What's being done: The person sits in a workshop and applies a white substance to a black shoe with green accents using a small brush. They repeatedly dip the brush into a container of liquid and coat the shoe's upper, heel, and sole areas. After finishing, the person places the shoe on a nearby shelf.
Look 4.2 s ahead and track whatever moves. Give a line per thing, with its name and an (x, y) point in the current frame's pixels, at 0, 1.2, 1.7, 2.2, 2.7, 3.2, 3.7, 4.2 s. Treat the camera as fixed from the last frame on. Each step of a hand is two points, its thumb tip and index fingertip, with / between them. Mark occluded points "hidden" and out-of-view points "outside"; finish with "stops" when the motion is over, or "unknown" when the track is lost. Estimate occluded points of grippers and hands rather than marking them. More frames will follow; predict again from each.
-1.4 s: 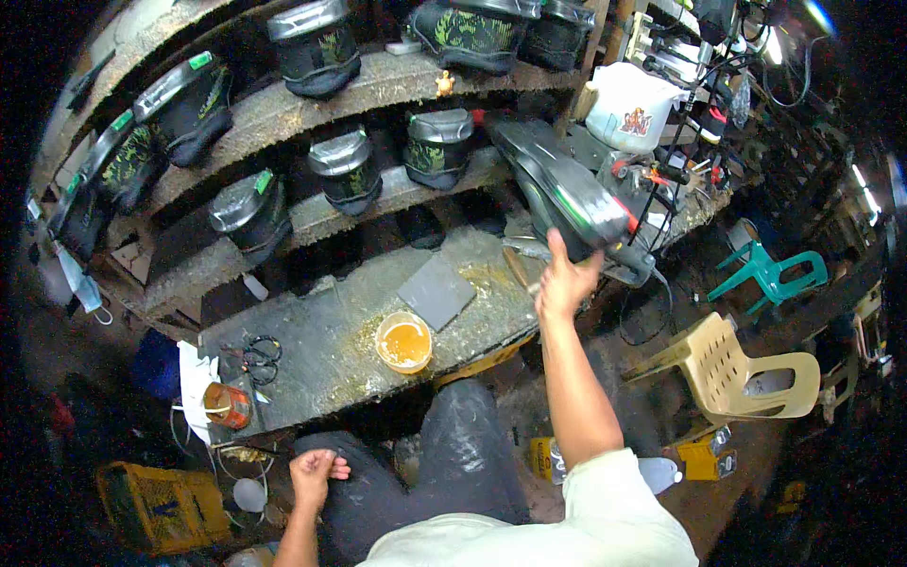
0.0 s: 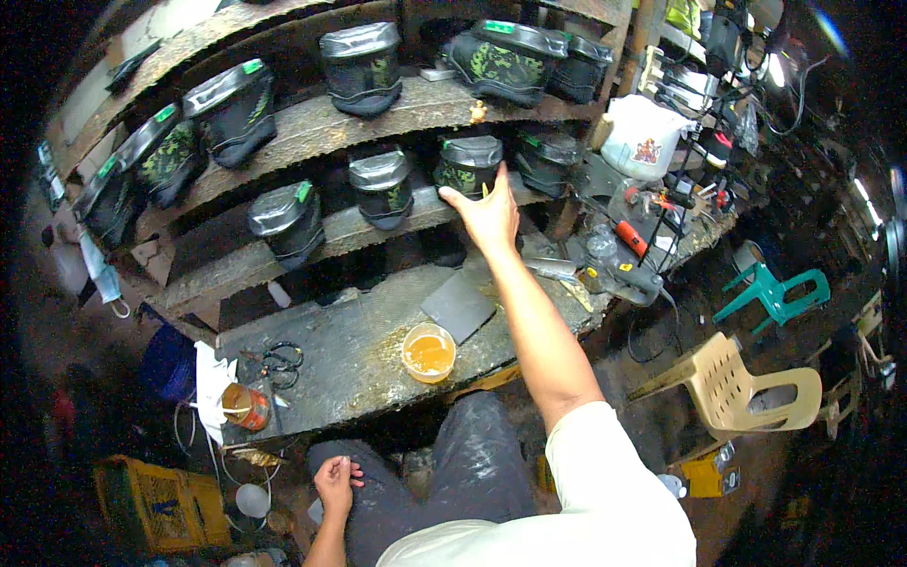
black shoe with green accents: (469, 166) (327, 477) (297, 504) (287, 506) (280, 513) (307, 496) (343, 494) (341, 491)
small glue brush: (485, 190) (563, 402) (462, 332) (462, 322) (463, 335) (471, 333) (394, 500) (386, 521)
left hand: (345, 459)/(348, 459) (294, 501)/(300, 461) (296, 526)/(274, 499) (271, 525)/(248, 494) (292, 545)/(233, 470) (362, 543)/(258, 466) (325, 495)/(295, 469) (338, 517)/(301, 492)
right hand: (445, 193)/(506, 165) (575, 369)/(555, 367) (457, 335)/(456, 319) (457, 319)/(458, 313) (466, 330)/(461, 324) (473, 328)/(470, 321) (401, 505)/(399, 478) (394, 528)/(387, 520)

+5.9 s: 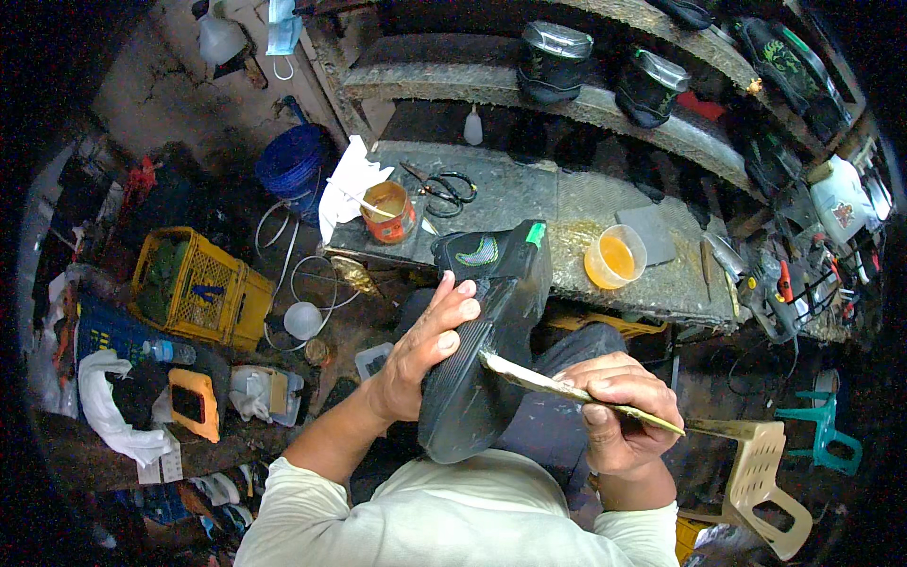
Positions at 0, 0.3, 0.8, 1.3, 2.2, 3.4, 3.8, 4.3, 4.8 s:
black shoe with green accents: (485, 335) (483, 336) (483, 339) (484, 339) (483, 341) (474, 354) (463, 353) (455, 352) (455, 349)
small glue brush: (581, 393) (577, 397) (572, 406) (568, 412) (565, 422) (574, 372) (607, 397) (611, 422) (600, 422)
left hand: (474, 378)/(459, 323) (478, 378)/(462, 316) (481, 381)/(463, 326) (482, 379)/(466, 316) (490, 371)/(469, 298) (505, 420)/(463, 280) (482, 404)/(471, 277) (457, 404)/(470, 286) (457, 401)/(465, 286)
right hand: (569, 405)/(588, 388) (564, 409)/(581, 395) (554, 419)/(572, 402) (549, 424)/(570, 407) (547, 431)/(564, 420) (580, 379)/(583, 357) (613, 412)/(618, 393) (601, 457)/(608, 416) (598, 450)/(586, 410)

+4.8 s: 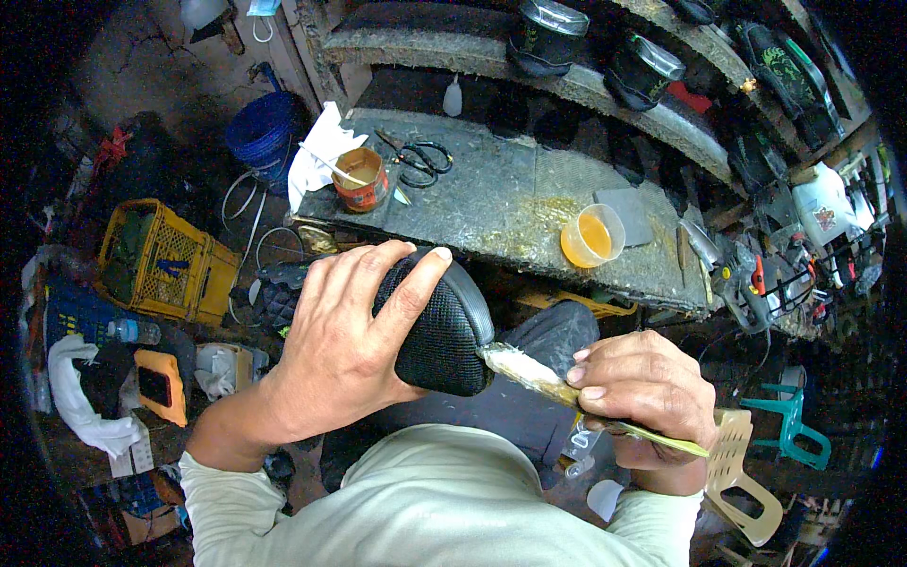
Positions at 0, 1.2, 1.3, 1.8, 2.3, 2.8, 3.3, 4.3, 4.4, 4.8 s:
black shoe with green accents: (432, 323) (436, 331) (437, 332) (438, 325) (436, 336) (440, 340) (455, 352) (452, 349) (451, 351) (455, 358)
small glue brush: (592, 403) (608, 396) (606, 398) (598, 396) (598, 394) (598, 394) (600, 361) (617, 381) (616, 381) (614, 396)
left hand: (433, 378)/(446, 254) (417, 388)/(454, 260) (406, 386)/(452, 259) (411, 378)/(452, 257) (407, 394)/(446, 261) (413, 400)/(447, 266) (434, 412)/(466, 271) (415, 411)/(464, 273) (422, 412)/(462, 275) (432, 422)/(460, 281)
right hand: (590, 431)/(579, 390) (599, 422)/(601, 388) (617, 429)/(598, 391) (570, 409)/(584, 389) (578, 400)/(585, 381) (572, 404)/(581, 382) (627, 378)/(629, 344) (592, 396)/(607, 371) (591, 397)/(606, 374) (609, 429)/(605, 387)

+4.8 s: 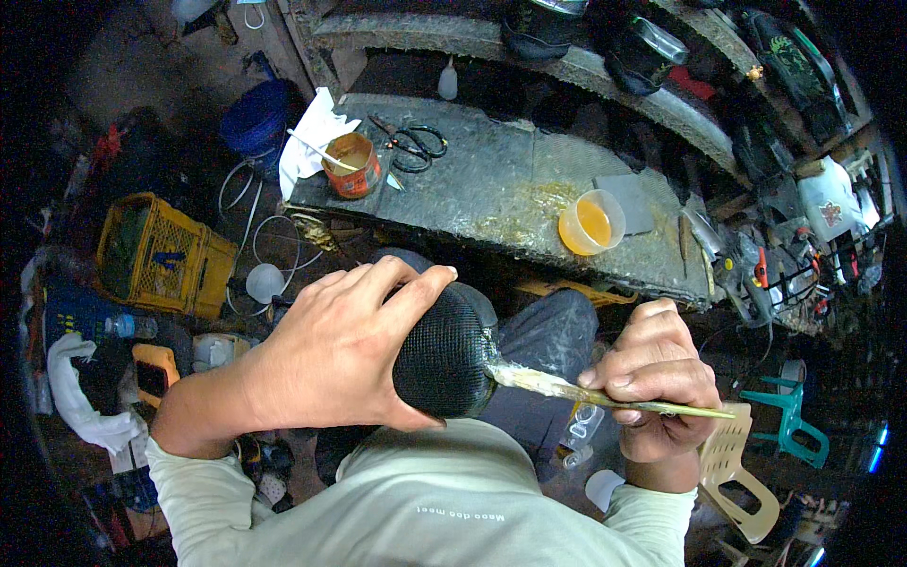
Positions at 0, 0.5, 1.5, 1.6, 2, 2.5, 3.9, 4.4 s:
black shoe with green accents: (444, 352) (442, 354) (441, 328) (439, 327) (436, 328) (422, 346) (444, 290) (469, 325)
small glue brush: (609, 397) (595, 418) (602, 405) (600, 407) (621, 397) (656, 352) (635, 249) (655, 318)
left hand: (421, 416)/(448, 270) (430, 425)/(441, 279) (412, 384)/(455, 254) (410, 384)/(453, 253) (423, 382)/(452, 248) (415, 406)/(444, 264) (450, 348)/(466, 216) (459, 397)/(493, 252)
right hand: (602, 432)/(599, 388) (587, 458)/(578, 414) (582, 427)/(583, 397) (575, 428)/(582, 396) (591, 418)/(610, 391) (668, 359)/(673, 332) (648, 240)/(640, 233) (662, 331)/(660, 299)

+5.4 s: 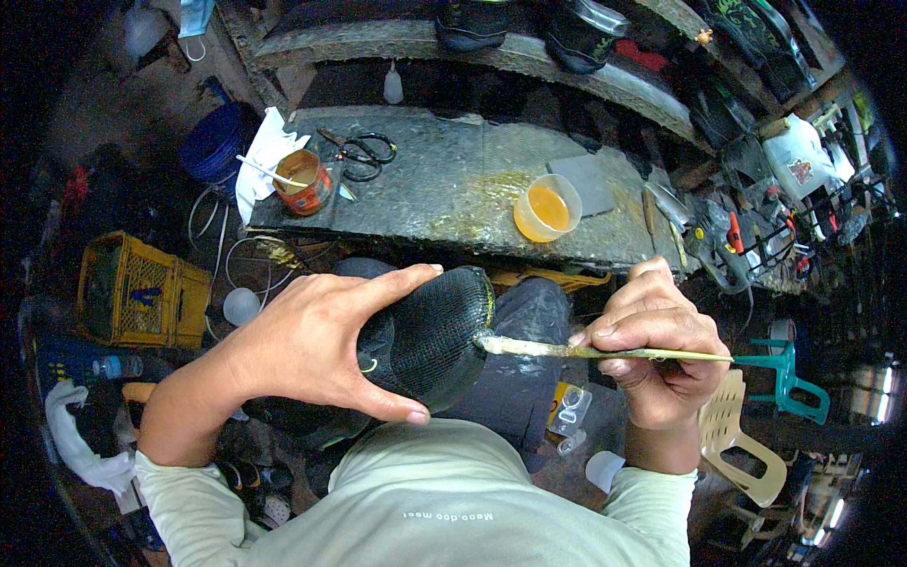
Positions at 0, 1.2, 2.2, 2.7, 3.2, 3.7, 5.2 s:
black shoe with green accents: (414, 347) (393, 356) (415, 305) (413, 309) (407, 317) (398, 312) (391, 286)
small glue brush: (602, 352) (605, 335) (569, 272) (593, 270) (575, 235) (509, 277) (578, 238)
left hand: (412, 421)/(425, 270) (402, 420)/(433, 274) (390, 348)/(448, 244) (371, 361)/(452, 243) (368, 377)/(432, 250) (350, 370)/(412, 259) (390, 352)/(418, 213)
right hand: (578, 366)/(591, 339) (586, 353)/(592, 324) (564, 295)/(571, 266) (581, 305)/(583, 278) (559, 250)/(565, 223) (499, 304)/(501, 279) (558, 256)/(560, 228)

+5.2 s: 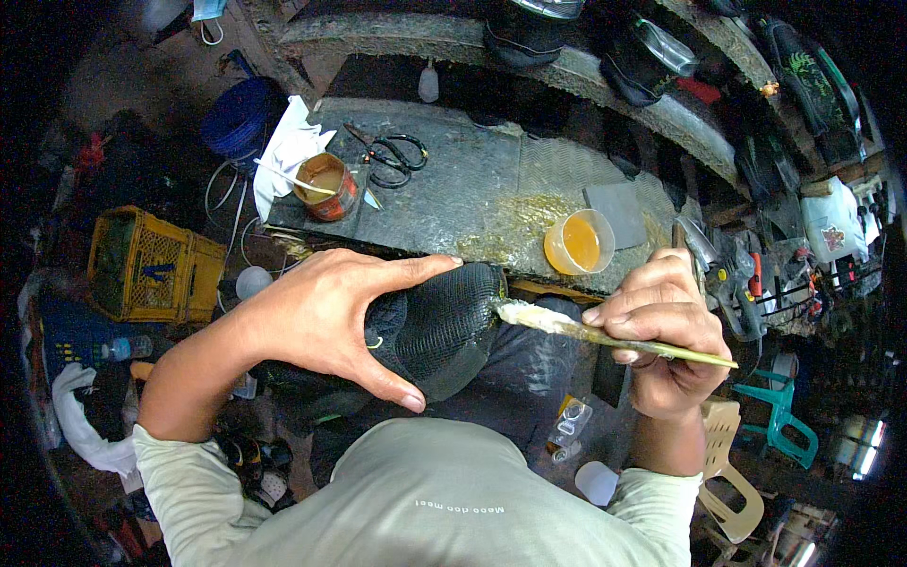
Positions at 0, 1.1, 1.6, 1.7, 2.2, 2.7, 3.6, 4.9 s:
black shoe with green accents: (418, 337) (413, 342) (433, 318) (440, 312) (455, 302) (381, 226) (384, 301) (438, 339)
small glue brush: (615, 337) (621, 342) (623, 315) (621, 311) (605, 313) (678, 253) (626, 252) (629, 296)
left hand: (413, 403)/(451, 259) (404, 409)/(458, 274) (424, 381)/(480, 262) (433, 376)/(481, 260) (440, 350)/(486, 251) (295, 213)/(422, 160) (373, 216)/(414, 227) (441, 276)/(490, 246)
right hand: (591, 349)/(601, 328) (596, 356)/(614, 330) (617, 318)/(625, 309) (618, 317)/(628, 307) (593, 323)/(614, 312) (680, 260)/(681, 247) (631, 253)/(627, 245) (629, 307)/(641, 285)

